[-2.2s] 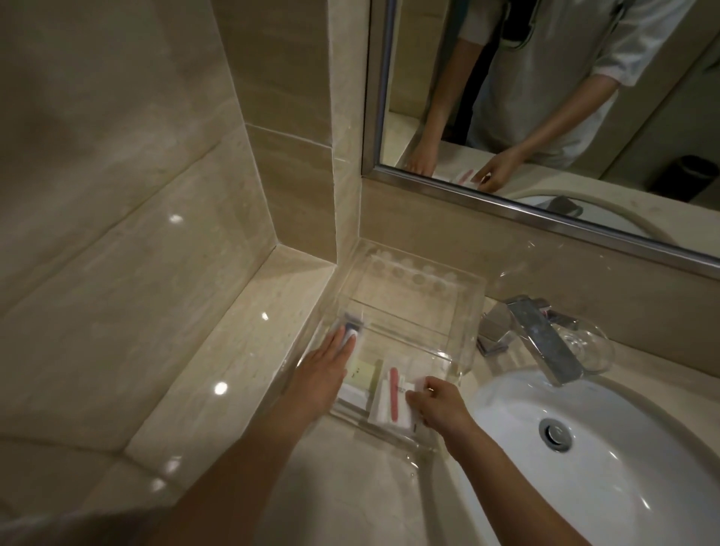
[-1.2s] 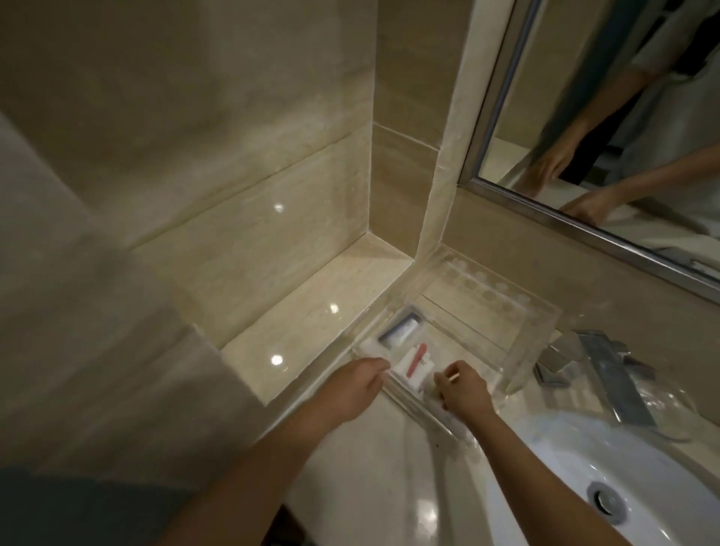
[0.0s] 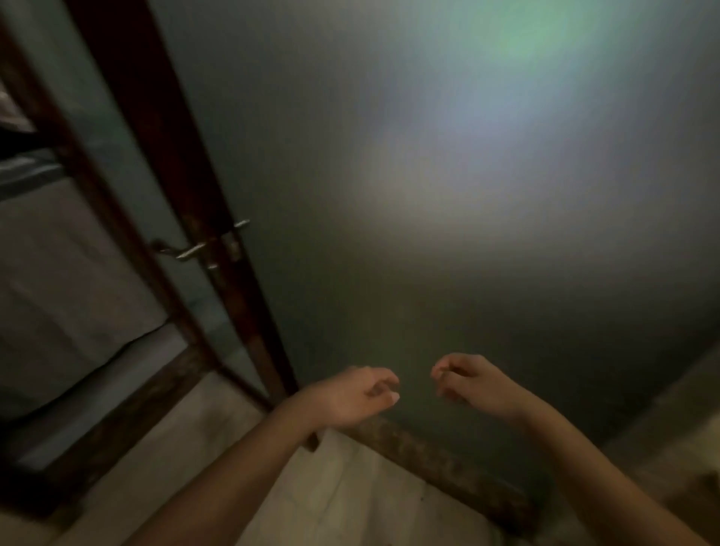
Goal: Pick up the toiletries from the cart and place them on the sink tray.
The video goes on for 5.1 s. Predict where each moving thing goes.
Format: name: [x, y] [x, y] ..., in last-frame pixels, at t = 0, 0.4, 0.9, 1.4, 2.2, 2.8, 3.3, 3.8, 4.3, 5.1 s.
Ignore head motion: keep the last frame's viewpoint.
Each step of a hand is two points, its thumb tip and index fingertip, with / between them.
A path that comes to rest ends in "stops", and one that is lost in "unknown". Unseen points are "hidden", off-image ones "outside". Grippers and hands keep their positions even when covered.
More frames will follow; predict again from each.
left hand: [396, 395]/[399, 381] [163, 370]/[176, 360] outside outside outside outside outside outside outside outside
right hand: [440, 376]/[434, 383] [222, 354]/[212, 362] [54, 319]/[35, 325] outside outside outside outside outside outside outside

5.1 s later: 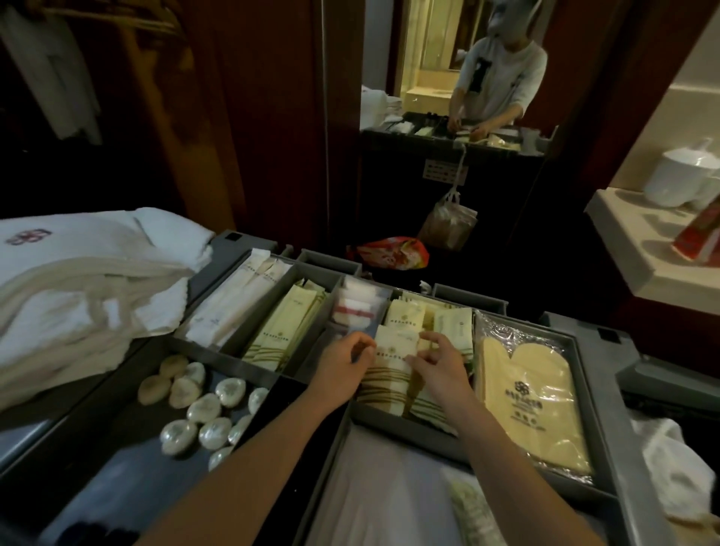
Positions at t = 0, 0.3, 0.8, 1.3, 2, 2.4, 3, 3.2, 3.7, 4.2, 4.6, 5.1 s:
pale yellow striped sachet: [395, 352] [407, 322] [405, 313] [324, 336] outside outside hidden hidden hidden hidden hidden hidden
pale yellow striped sachet: hidden hidden [400, 356] [379, 373] [23, 436] outside hidden hidden hidden hidden hidden hidden
left hand: [371, 346]/[374, 346] [375, 320]/[376, 316] [397, 315]/[399, 316] [324, 336]/[331, 334] outside outside unknown
right hand: [405, 356]/[416, 335] [422, 329]/[425, 315] [417, 323]/[412, 307] [373, 347]/[363, 338] [19, 401]/outside outside unknown

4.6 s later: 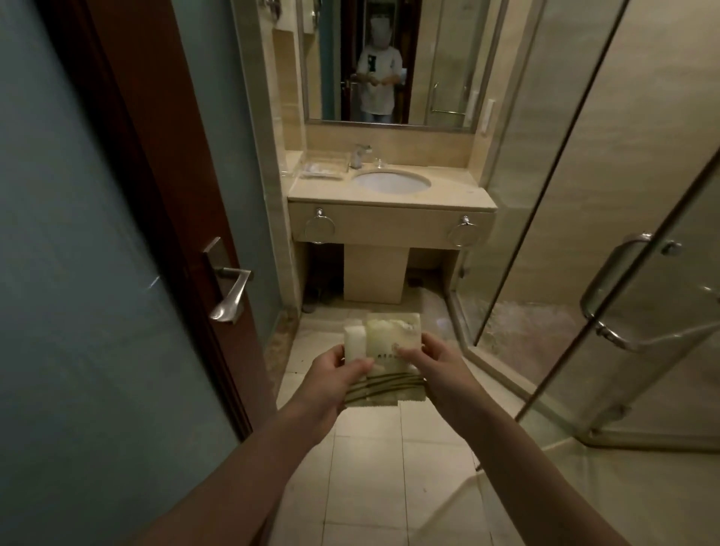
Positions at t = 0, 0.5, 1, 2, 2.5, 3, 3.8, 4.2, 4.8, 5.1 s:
pale yellow striped sachet: [356, 358] [388, 241] [368, 186] [342, 148] [330, 147] [328, 161] stops
pale yellow striped sachet: [395, 357] [416, 235] [391, 182] [364, 145] [354, 141] [350, 154] [346, 165] [339, 167] stops
left hand: [374, 359]/[371, 346] [404, 240]/[393, 239] [371, 185]/[370, 184] [340, 151]/[342, 152] [328, 149]/[324, 147] [324, 161]/[324, 162] [332, 173]/[333, 168] [331, 174]/[333, 169] [323, 166]/[324, 165] [316, 175]/[313, 177]
right hand: [397, 349]/[392, 337] [418, 236]/[412, 233] [393, 185]/[388, 183] [368, 149]/[366, 142] [359, 143]/[358, 140] [354, 156]/[354, 155] [350, 167]/[349, 165] [341, 169]/[340, 167] [342, 167]/[342, 166] [331, 169]/[333, 170]

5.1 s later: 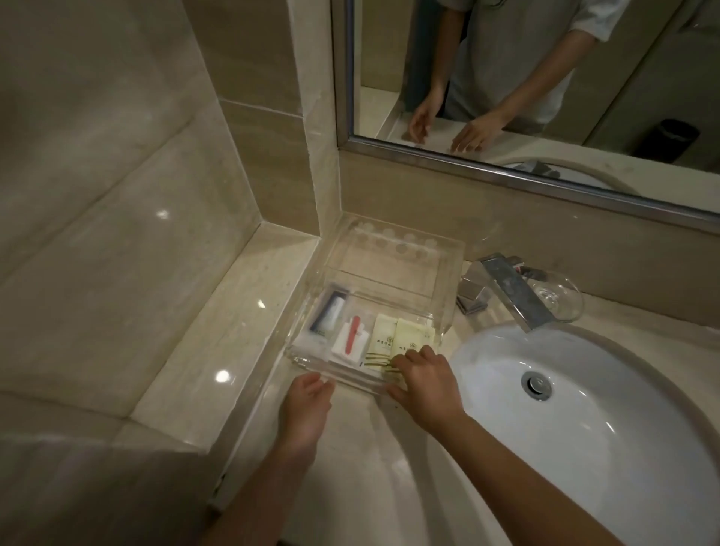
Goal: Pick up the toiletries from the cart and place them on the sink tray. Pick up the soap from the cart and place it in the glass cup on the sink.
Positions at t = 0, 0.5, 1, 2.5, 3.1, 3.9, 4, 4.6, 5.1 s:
clear acrylic tray drawer: [366, 340] [366, 339] [381, 296] [411, 310] hidden hidden hidden hidden hidden
left hand: [332, 381]/[325, 374] [339, 374]/[341, 375] [357, 341]/[344, 333] [341, 443]/[353, 439] outside unknown
right hand: [386, 377]/[393, 362] [377, 382]/[382, 369] [409, 346]/[406, 321] [386, 403]/[381, 405] outside unknown

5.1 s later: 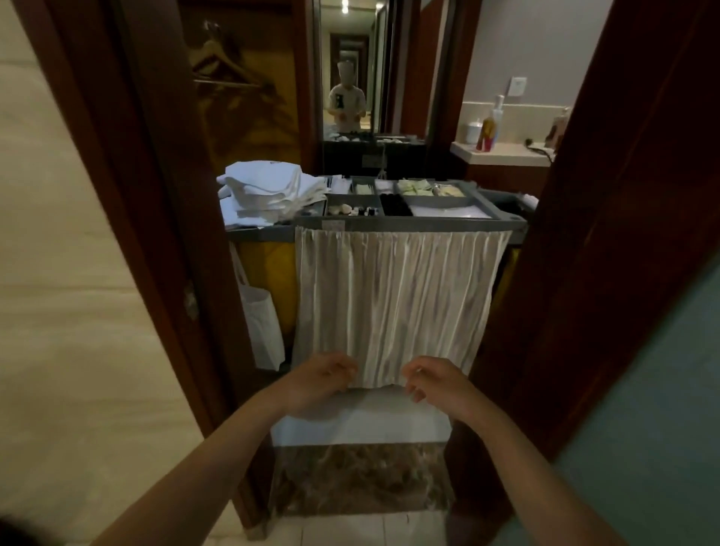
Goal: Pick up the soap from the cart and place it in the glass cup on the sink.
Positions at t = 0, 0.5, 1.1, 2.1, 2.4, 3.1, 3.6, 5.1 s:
small round wrapped soap: hidden hidden hidden [354, 213] [354, 213] [339, 215] stops
left hand: [351, 373]/[355, 381] [358, 261]/[363, 263] [374, 207]/[379, 209] [344, 203]/[345, 198] [345, 211]/[349, 202] [339, 220]/[338, 216] stops
right hand: [408, 372]/[399, 379] [396, 271]/[389, 272] [404, 220]/[400, 221] [364, 201]/[361, 203] [363, 199]/[361, 200] [358, 208]/[358, 208] [352, 220]/[346, 214] [351, 220]/[346, 216]

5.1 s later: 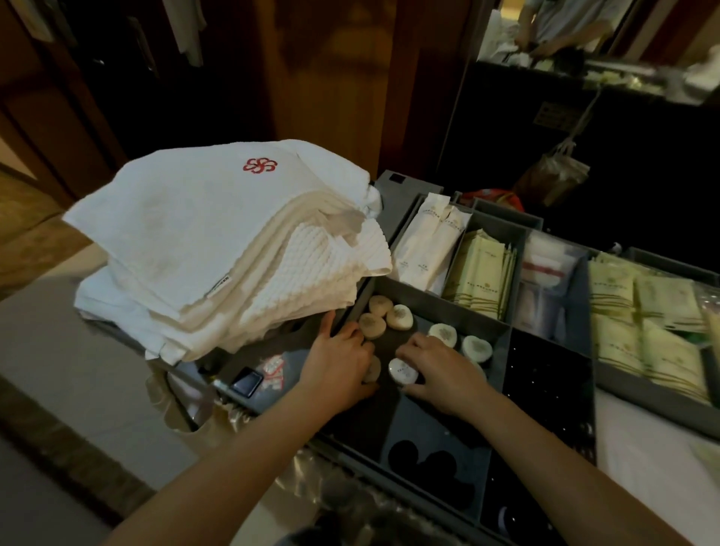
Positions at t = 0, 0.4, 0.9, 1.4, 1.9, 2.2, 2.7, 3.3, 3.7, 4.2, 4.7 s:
small round wrapped soap: [370, 369] [376, 351] [320, 383] outside hidden hidden hidden hidden hidden hidden hidden
small round wrapped soap: [403, 371] [404, 342] [404, 378] hidden hidden hidden hidden hidden hidden hidden hidden
left hand: [379, 377]/[367, 345] [391, 365]/[381, 336] [325, 378]/[327, 369] outside unknown
right hand: [399, 386]/[395, 354] [397, 356]/[400, 336] [355, 346]/[347, 329] outside unknown

